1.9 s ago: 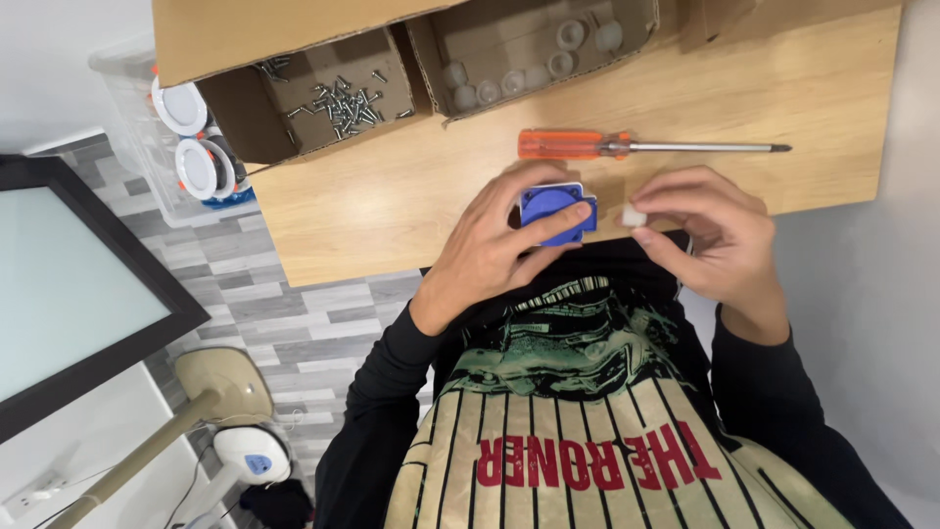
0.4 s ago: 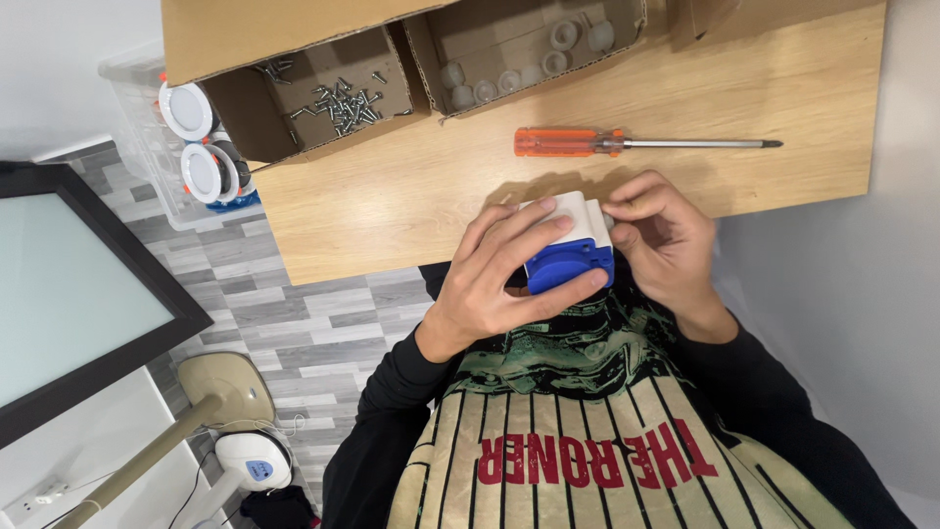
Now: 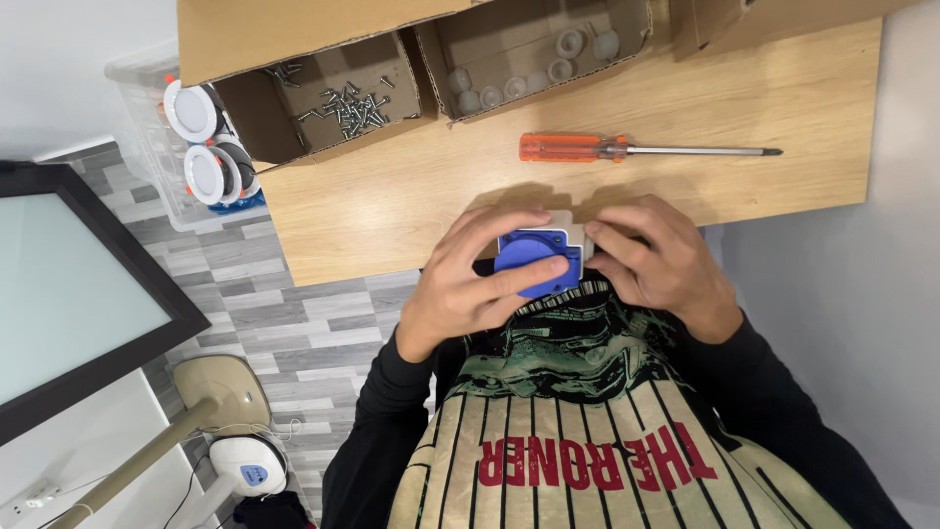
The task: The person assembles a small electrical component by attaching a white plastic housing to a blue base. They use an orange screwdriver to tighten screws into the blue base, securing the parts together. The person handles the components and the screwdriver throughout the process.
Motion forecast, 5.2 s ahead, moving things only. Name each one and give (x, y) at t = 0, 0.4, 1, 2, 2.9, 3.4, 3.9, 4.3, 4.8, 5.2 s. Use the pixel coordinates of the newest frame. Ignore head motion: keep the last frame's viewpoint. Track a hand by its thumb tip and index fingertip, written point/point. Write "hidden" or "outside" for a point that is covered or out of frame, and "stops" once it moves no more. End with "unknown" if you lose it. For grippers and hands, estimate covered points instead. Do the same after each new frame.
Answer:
blue and white socket housing: (539, 257) (531, 255) (540, 256) (533, 246) (538, 234) (546, 228) (546, 224) (522, 240) stops
orange screwdriver: (630, 148) (630, 148) (630, 148) (610, 166) (450, 135) (328, 112) (328, 116) (499, 109) (651, 161) (661, 180)
small metal screw: hidden hidden hidden hidden hidden hidden (231, 125) (324, 128) (431, 176) (439, 213)
left hand: (550, 284)/(565, 271) (549, 283)/(559, 258) (560, 300)/(532, 216) (554, 278)/(526, 224) (549, 260)/(541, 226) (554, 246)/(538, 218) (554, 239)/(536, 212) (522, 272)/(506, 203) (422, 222)/(389, 185) (449, 221)/(439, 204)
right hand: (583, 261)/(581, 224) (573, 265)/(577, 231) (574, 295)/(583, 246) (575, 187)/(587, 142) unknown

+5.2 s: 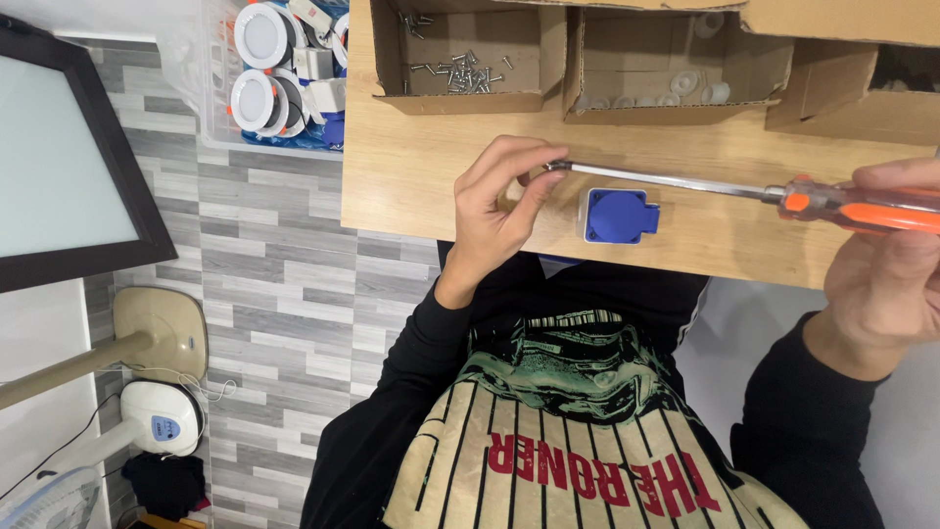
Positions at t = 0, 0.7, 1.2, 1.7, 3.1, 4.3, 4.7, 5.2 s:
orange screwdriver: (770, 194) (773, 212) (819, 205) (829, 157) (835, 196) (819, 244) (772, 243) (821, 221)
small metal screw: (551, 166) (584, 197) (618, 213) (726, 179) hidden hidden hidden hidden
left hand: (562, 174)/(563, 153) (584, 202)/(588, 185) (656, 266)/(642, 191) (653, 255)/(632, 166) (642, 251)/(629, 180) (644, 245)/(638, 180) (632, 245)/(625, 180) (646, 251)/(635, 183)
right hand: (920, 230)/(856, 197) (924, 235)/(861, 194) outside (911, 150)/outside (796, 198)/(799, 118) (803, 225)/(797, 179) (694, 178)/(724, 176) (758, 223)/(758, 149)

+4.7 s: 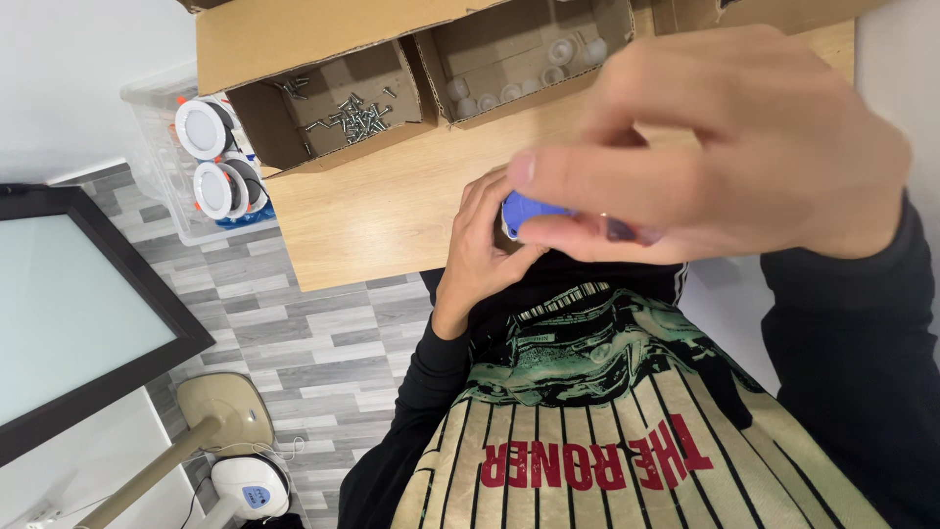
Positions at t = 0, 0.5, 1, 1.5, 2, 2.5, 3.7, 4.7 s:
blue and white socket housing: (526, 213) (529, 218) (529, 208) (537, 229) (526, 226) (528, 197) (529, 207) (519, 215)
orange screwdriver: (617, 228) (615, 213) (596, 200) (595, 215) (593, 230) (624, 244) (636, 255) (535, 91)
right hand: (528, 185)/(545, 179) (580, 221)/(509, 176) (525, 198)/(506, 144) (626, 214)/(510, 208) (573, 210)/(518, 196) (652, 190)/(525, 242) (455, 203)/(427, 161) (655, 110)/(632, 3)

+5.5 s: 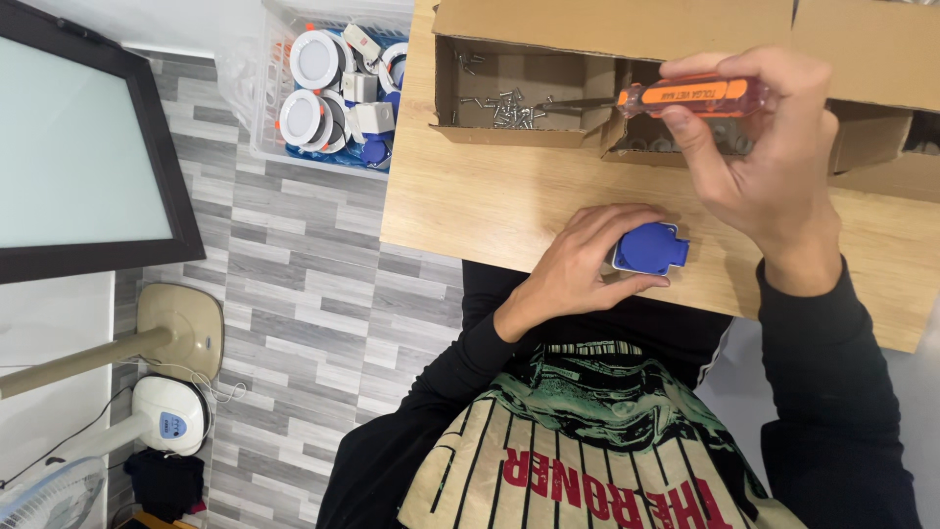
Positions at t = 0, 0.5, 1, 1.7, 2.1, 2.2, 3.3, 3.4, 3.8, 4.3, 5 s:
orange screwdriver: (624, 101) (696, 102) (797, 191) (791, 261) (797, 272) (794, 276) (793, 290) (785, 289) (764, 264) (765, 257) (757, 277)
small metal screw: hidden (556, 86) (585, 142) (587, 217) (597, 227) (603, 234) (659, 269) (659, 268) (679, 260) (687, 256) (695, 259)
left hand: (667, 290)/(663, 217) (666, 292)/(662, 217) (571, 213)/(564, 178) (598, 223)/(598, 207) (606, 231)/(605, 217) (608, 237)/(609, 224) (631, 278)/(659, 223) (632, 278)/(659, 224) (642, 287)/(662, 229) stops
right hand: (669, 108)/(727, 73) (787, 124)/(866, 98) (935, 240)/(879, 199) outside/(879, 266) outside/(890, 283) outside/(900, 278) (928, 333)/(891, 263) (916, 326)/(884, 262) (808, 275)/(852, 210) (770, 290)/(909, 192) (737, 312)/(845, 241)

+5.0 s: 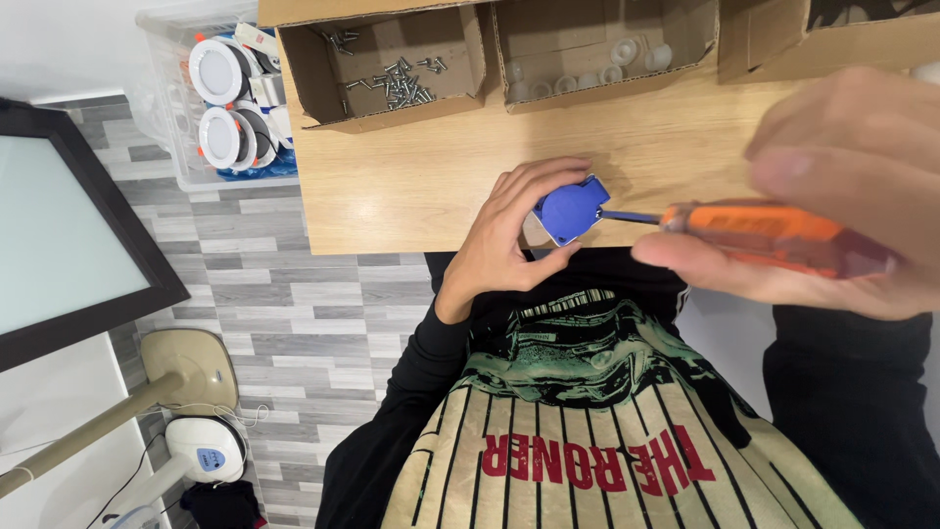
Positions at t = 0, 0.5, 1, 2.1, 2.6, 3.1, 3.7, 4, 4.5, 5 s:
orange screwdriver: (667, 219) (683, 228) (660, 219) (653, 223) (663, 239) (653, 226) (670, 231) (650, 235) (646, 226) (665, 250)
right hand: (658, 260)/(747, 160) (788, 227)/(686, 196) (663, 256)/(722, 169) (653, 234)/(710, 193) (738, 233)/(642, 226) (671, 245)/(760, 277) (741, 240)/(668, 231) (699, 236)/(678, 216) (652, 269)/(740, 259) (628, 241)/(575, 211)

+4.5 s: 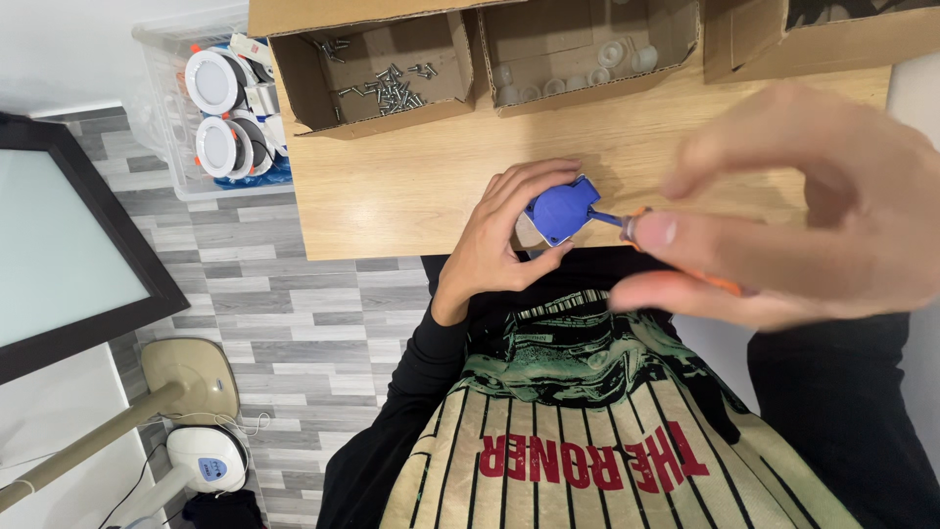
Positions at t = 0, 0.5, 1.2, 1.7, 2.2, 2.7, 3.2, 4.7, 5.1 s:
blue and white socket housing: (558, 212) (559, 211) (557, 210) (557, 212) (557, 196) (551, 195) (546, 192) (551, 202) (551, 202)
orange screwdriver: (632, 226) (648, 249) (657, 265) (624, 222) (706, 185) (534, 67) (468, 49) (667, 241) (681, 246)
small metal screw: (589, 212) (589, 214) (587, 210) (584, 206) (586, 177) (580, 180) (575, 179) (580, 195) (580, 195)
small metal screw: hidden hidden hidden hidden hidden hidden (371, 52) (480, 247) (499, 251)
left hand: (574, 244)/(576, 179) (576, 245)/(574, 180) (577, 246)/(572, 180) (582, 258)/(566, 182) (589, 242)/(549, 162) (576, 239)/(538, 161) (564, 225)/(534, 159) (490, 255)/(479, 237) (504, 261)/(499, 254)
right hand: (639, 269)/(723, 257) (612, 241)/(560, 213) (694, 258)/(602, 240) (713, 303)/(643, 205) (750, 235)/(731, 179) (620, 86)/(630, 18) (538, 73)/(575, 13) (785, 253)/(844, 227) (787, 259)/(838, 233)

